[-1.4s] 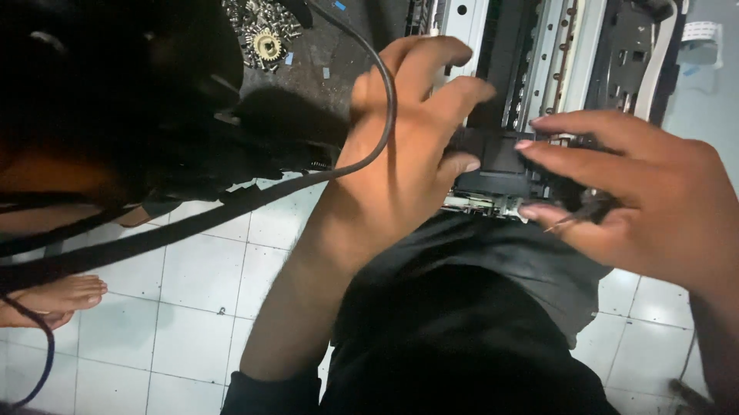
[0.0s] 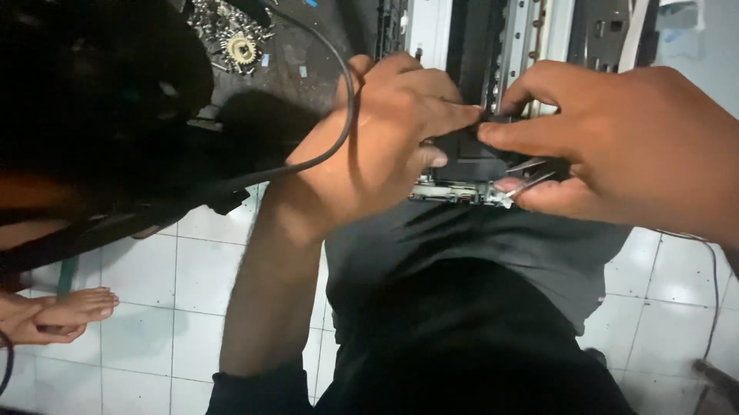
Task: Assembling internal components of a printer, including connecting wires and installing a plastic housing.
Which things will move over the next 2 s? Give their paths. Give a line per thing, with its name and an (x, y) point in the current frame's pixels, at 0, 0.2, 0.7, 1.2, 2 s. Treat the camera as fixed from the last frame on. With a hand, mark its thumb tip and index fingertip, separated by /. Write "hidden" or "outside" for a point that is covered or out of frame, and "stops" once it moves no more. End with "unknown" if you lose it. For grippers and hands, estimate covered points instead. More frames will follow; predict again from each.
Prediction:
metal tweezers: (531, 176) (533, 174) (529, 174) (527, 172) (555, 306)
left hand: (425, 155)/(478, 110) (435, 152)/(467, 113) (436, 154)/(461, 120) (431, 171)/(466, 116) (432, 155)/(467, 114)
right hand: (514, 191)/(498, 142) (516, 195)/(494, 136) (509, 189)/(499, 137) (508, 189)/(499, 143) (507, 269)/(520, 225)

